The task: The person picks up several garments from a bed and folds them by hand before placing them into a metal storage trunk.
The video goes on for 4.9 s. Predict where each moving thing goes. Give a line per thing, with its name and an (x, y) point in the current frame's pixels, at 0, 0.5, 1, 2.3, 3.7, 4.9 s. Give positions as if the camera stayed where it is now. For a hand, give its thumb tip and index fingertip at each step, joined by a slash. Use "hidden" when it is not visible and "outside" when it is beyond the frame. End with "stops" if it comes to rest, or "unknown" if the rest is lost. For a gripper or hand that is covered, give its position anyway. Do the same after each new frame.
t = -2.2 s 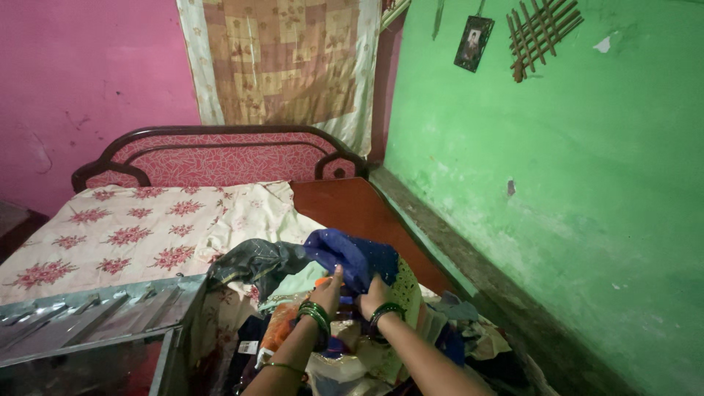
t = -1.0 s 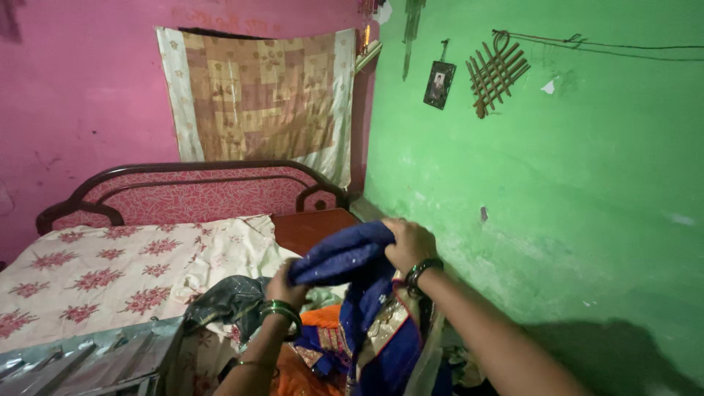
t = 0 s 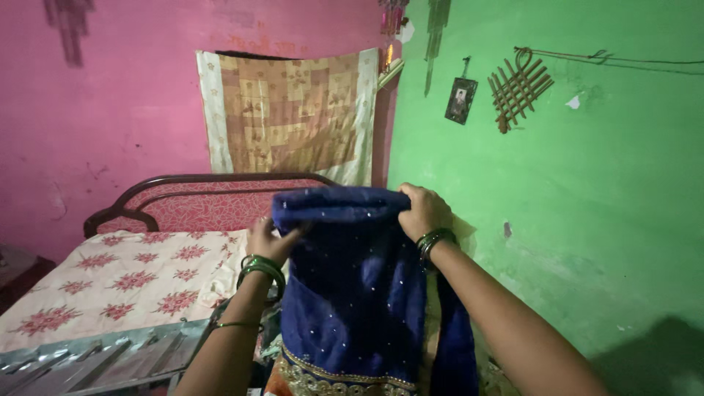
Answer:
blue saree with gold border: (357, 291) (349, 300) (342, 289) (341, 269) (347, 350) (331, 383)
left hand: (303, 229)/(282, 220) (301, 239)/(291, 236) (305, 221)/(278, 217) (301, 229)/(285, 224) (294, 347)/(299, 340) (279, 346)/(263, 342)
right hand: (409, 208)/(399, 193) (406, 227)/(388, 209) (411, 211)/(403, 200) (402, 211)/(400, 204) (421, 301)/(413, 302) (388, 313)/(381, 297)

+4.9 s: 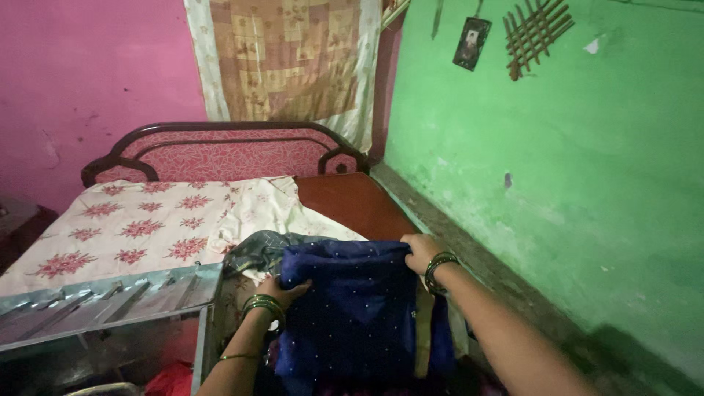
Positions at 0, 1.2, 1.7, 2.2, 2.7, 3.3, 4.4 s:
left hand: (309, 287)/(292, 285) (339, 300)/(322, 260) (349, 314)/(335, 269) (349, 324)/(330, 281) (349, 325)/(330, 285) stops
right hand: (408, 257)/(401, 244) (393, 261)/(391, 252) (372, 267)/(376, 252) (356, 308)/(360, 278) (354, 309)/(360, 283) (351, 313)/(353, 287) (353, 318)/(354, 293)

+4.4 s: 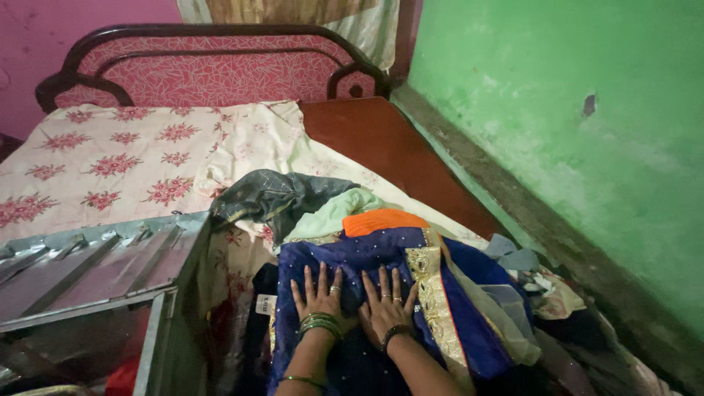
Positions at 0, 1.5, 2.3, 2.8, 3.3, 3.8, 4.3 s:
blue saree with gold border: (361, 316) (357, 307) (370, 308) (382, 312) (400, 290) (442, 272) (412, 251)
left hand: (363, 319)/(338, 268) (307, 310)/(296, 279) (267, 313)/(266, 334) (288, 289)/(279, 323) (350, 295)/(320, 274) (381, 288)/(338, 261) (288, 263)/(248, 246)
right hand: (365, 308)/(366, 273) (394, 273)/(415, 244) (313, 374)/(317, 335) (337, 338)/(333, 301) (415, 255)/(445, 215) (510, 166)/(504, 155) (503, 115)/(503, 69)

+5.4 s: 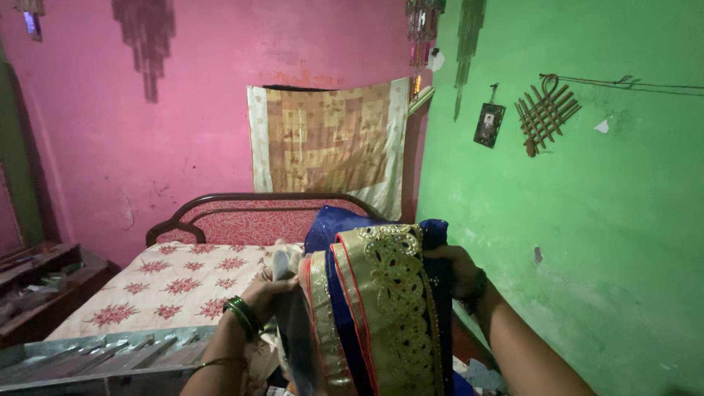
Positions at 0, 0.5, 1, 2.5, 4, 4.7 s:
blue saree with gold border: (368, 303) (391, 316) (380, 328) (208, 324) outside outside
left hand: (297, 280)/(301, 272) (323, 285)/(329, 275) (325, 284)/(313, 270) (133, 269)/(115, 248) outside outside
right hand: (429, 251)/(416, 254) (452, 244)/(438, 244) (431, 258)/(423, 260) (263, 230)/(259, 228) (139, 309)/(139, 311) (140, 369)/(163, 376)

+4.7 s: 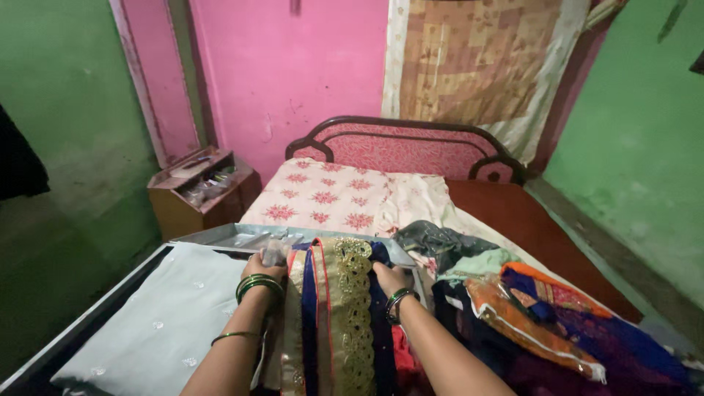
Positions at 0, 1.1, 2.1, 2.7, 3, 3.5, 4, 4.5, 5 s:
blue saree with gold border: (332, 314) (326, 323) (330, 315) (328, 323) (326, 322) (331, 323) (331, 328) (323, 328) (316, 327)
left hand: (287, 267)/(264, 255) (292, 282)/(275, 274) (301, 287)/(279, 279) (307, 294)/(276, 302) (303, 293)/(273, 311) (306, 321)/(270, 315) (288, 305)/(285, 300) (270, 304)/(268, 292) (294, 322)/(290, 295)
right hand: (375, 265)/(386, 275) (366, 287)/(364, 293) (362, 304)/(381, 310) (360, 323)/(372, 318) (362, 311)/(376, 297) (311, 332)/(324, 297) (319, 326)/(332, 289) (309, 334)/(321, 297) (309, 337)/(325, 298)

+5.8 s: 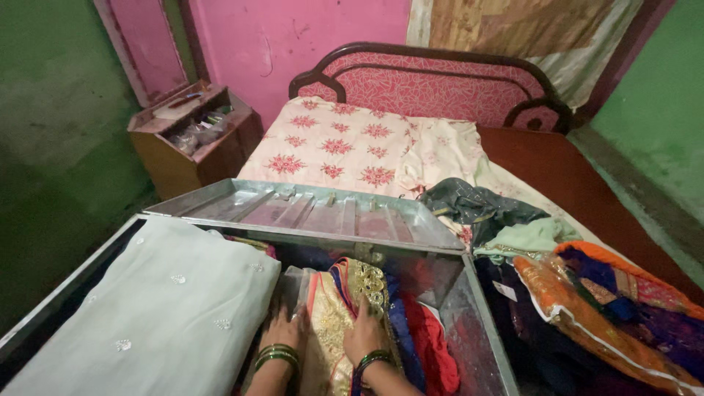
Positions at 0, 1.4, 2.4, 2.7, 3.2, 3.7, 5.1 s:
left hand: (302, 329)/(302, 308) (301, 339)/(291, 339) (312, 342)/(316, 307) (317, 352)/(318, 311) (318, 331)/(320, 304) (308, 333)/(316, 287) (302, 350)/(304, 316)
right hand: (354, 333)/(368, 295) (332, 341)/(344, 293) (341, 361)/(323, 304) (341, 365)/(326, 306) (348, 360)/(328, 303) (349, 369)/(322, 308) (332, 369)/(316, 326)

